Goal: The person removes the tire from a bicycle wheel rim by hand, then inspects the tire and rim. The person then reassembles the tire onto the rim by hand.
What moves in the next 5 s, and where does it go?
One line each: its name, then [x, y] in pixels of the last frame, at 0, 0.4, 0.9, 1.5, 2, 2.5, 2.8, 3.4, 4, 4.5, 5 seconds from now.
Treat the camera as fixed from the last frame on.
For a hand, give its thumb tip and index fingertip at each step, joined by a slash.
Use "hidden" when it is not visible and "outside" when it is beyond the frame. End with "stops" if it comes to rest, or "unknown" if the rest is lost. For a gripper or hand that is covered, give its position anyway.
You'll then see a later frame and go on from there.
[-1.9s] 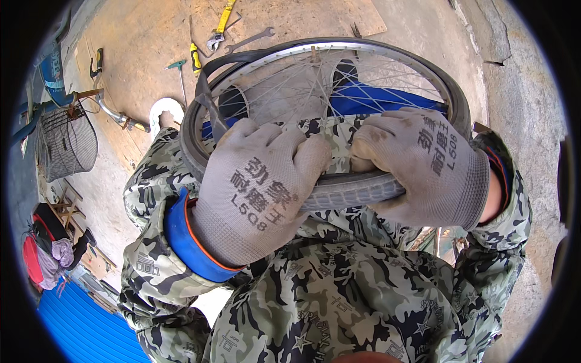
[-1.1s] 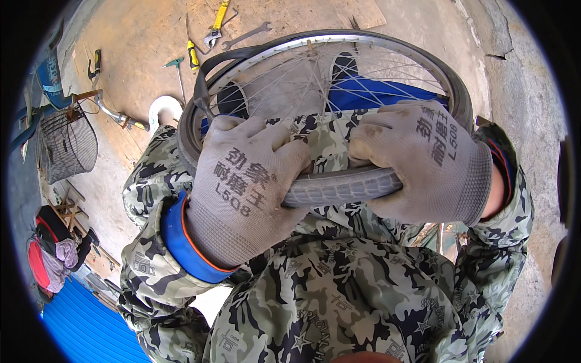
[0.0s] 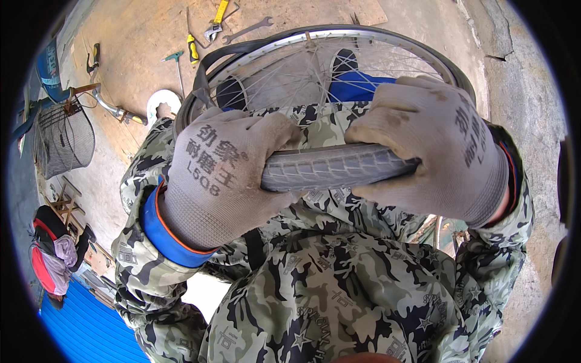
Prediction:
detached spoked bicycle wheel with grey tire: [325, 98] [335, 83] [328, 89] [286, 88] [306, 94] [290, 107] [294, 109] [297, 108] [295, 111] [292, 109] [297, 109]
black rubber inner tube: [201, 83] [210, 78] [195, 77] [119, 127] [145, 132] [151, 133] [161, 140] [164, 140] [173, 132] [167, 143] [168, 145]
left hand: [289, 189]/[282, 136] [283, 179]/[281, 116] [260, 170]/[263, 131] [253, 192]/[273, 129] [289, 208]/[281, 115] [289, 210]/[295, 143] [288, 214]/[313, 183] [300, 235]/[292, 194] [300, 223]/[312, 181] [299, 216]/[297, 183] [298, 219]/[300, 174]
right hand: [368, 183]/[366, 138] [374, 153]/[364, 81] [404, 170]/[400, 113] [417, 105]/[423, 58] [400, 169]/[391, 127] [368, 213]/[329, 163] [372, 214]/[325, 168] [363, 217]/[333, 160] [355, 208]/[355, 184] [346, 200]/[345, 178] [344, 201]/[345, 175]

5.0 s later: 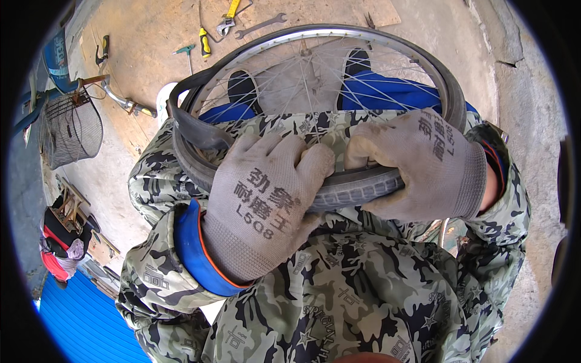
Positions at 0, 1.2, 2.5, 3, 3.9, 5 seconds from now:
detached spoked bicycle wheel with grey tire: [318, 103] [328, 106] [328, 83] [362, 82] [328, 88] [352, 93]
black rubber inner tube: [192, 130] [203, 136] [215, 100] [243, 100] [180, 105] [348, 162]
left hand: [314, 208]/[319, 163] [288, 212]/[317, 164] [322, 167]/[330, 129] [326, 166]/[321, 140] [317, 166]/[308, 129] [309, 206]/[323, 147]
right hand: [359, 191]/[361, 165] [376, 188]/[375, 161] [364, 173]/[366, 139] [410, 167]/[419, 141] [419, 173]/[423, 143] [407, 185]/[402, 150]

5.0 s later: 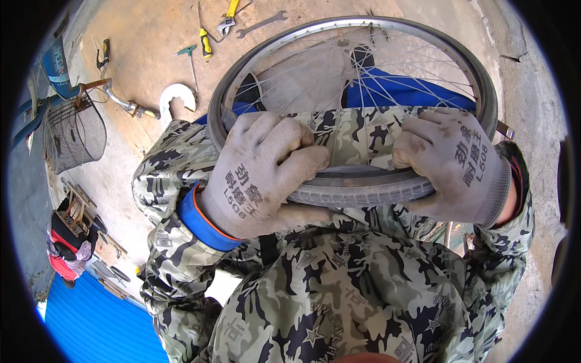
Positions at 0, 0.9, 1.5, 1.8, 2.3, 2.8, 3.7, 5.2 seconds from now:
detached spoked bicycle wheel with grey tire: [354, 98] [341, 102] [346, 99] [342, 97] [345, 101] [345, 97] [341, 96] [331, 83]
black rubber inner tube: [350, 170] [316, 170] [331, 175] [324, 177] [324, 174] [330, 175] [343, 175] [376, 141]
left hand: [310, 213]/[324, 155] [300, 202]/[314, 141] [310, 196]/[315, 167] [307, 203]/[310, 169] [301, 173]/[313, 167] [302, 214]/[306, 177] [306, 221]/[320, 172] [325, 192]/[321, 128]
right hand: [410, 192]/[405, 157] [352, 197]/[339, 154] [358, 194]/[359, 162] [355, 195]/[357, 165] [354, 201]/[362, 170] [368, 195]/[365, 169] [378, 195]/[362, 157] [424, 181]/[418, 118]

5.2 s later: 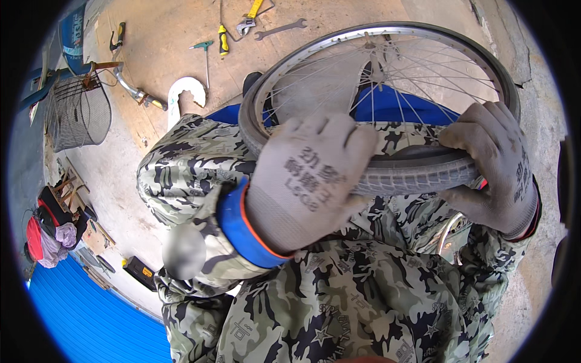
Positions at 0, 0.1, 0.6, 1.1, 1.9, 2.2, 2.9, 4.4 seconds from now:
detached spoked bicycle wheel with grey tire: [379, 98] [394, 100] [398, 110] [402, 116] [441, 134] [483, 146] [505, 278] [473, 186]
black rubber inner tube: [413, 152] [426, 155] [405, 168] hidden hidden hidden hidden hidden
left hand: [360, 194]/[365, 136] [344, 191]/[359, 142] [361, 187]/[380, 157] [363, 200]/[370, 171] [372, 190]/[385, 149] [409, 197]/[408, 141] [409, 321]/[418, 246] [405, 249]/[398, 209]
right hand: [446, 189]/[451, 138] [453, 186]/[458, 138] [441, 192]/[429, 157] [435, 199]/[436, 181] [458, 195]/[497, 151] [474, 214]/[517, 154] [485, 313]/[538, 289] [475, 194]/[477, 178]

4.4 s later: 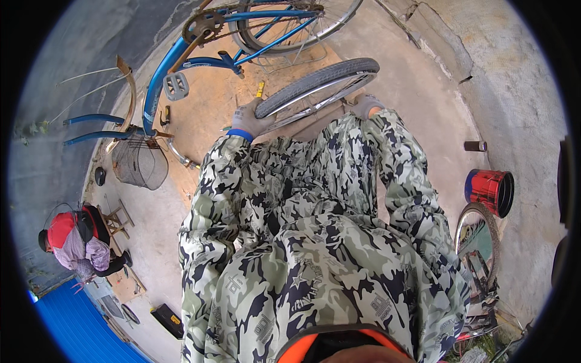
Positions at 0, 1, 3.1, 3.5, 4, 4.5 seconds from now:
detached spoked bicycle wheel with grey tire: [316, 93] [269, 119] [262, 135] [258, 137] [264, 131] [258, 133]
left hand: [274, 116]/[264, 105] [237, 146]/[232, 130] [249, 155]/[241, 139] stops
right hand: [351, 108]/[355, 103] [326, 87]/[335, 77] [271, 115]/[281, 116] [268, 117]/[279, 117] [272, 113]/[282, 114] [267, 114]/[275, 115]

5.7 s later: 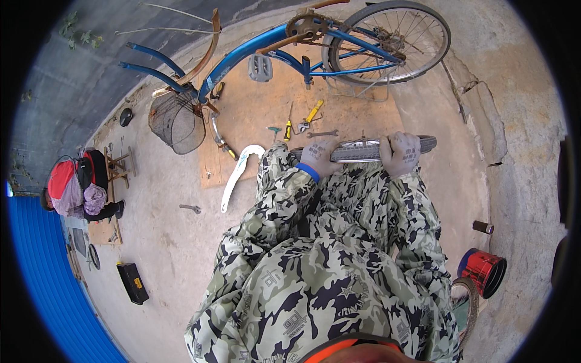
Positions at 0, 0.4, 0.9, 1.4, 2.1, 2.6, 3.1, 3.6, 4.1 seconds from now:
detached spoked bicycle wheel with grey tire: [361, 150] [362, 150] [359, 148] [361, 148] [361, 144] [369, 144] [406, 151] [405, 154] [400, 166]
left hand: [341, 165]/[339, 147] [341, 163]/[338, 147] [342, 160]/[338, 145] [332, 158]/[327, 134] [279, 159]/[266, 160] [275, 144]/[280, 152] [268, 167]/[288, 157] [256, 172]/[278, 157] [256, 181]/[276, 168]
right hand: [383, 138]/[389, 143] [383, 137]/[389, 142] [382, 134]/[387, 138] [385, 132]/[389, 136] [386, 127]/[390, 132] [392, 128]/[397, 132] [426, 133]/[429, 138] [425, 138]/[429, 143] [420, 147]/[425, 152]

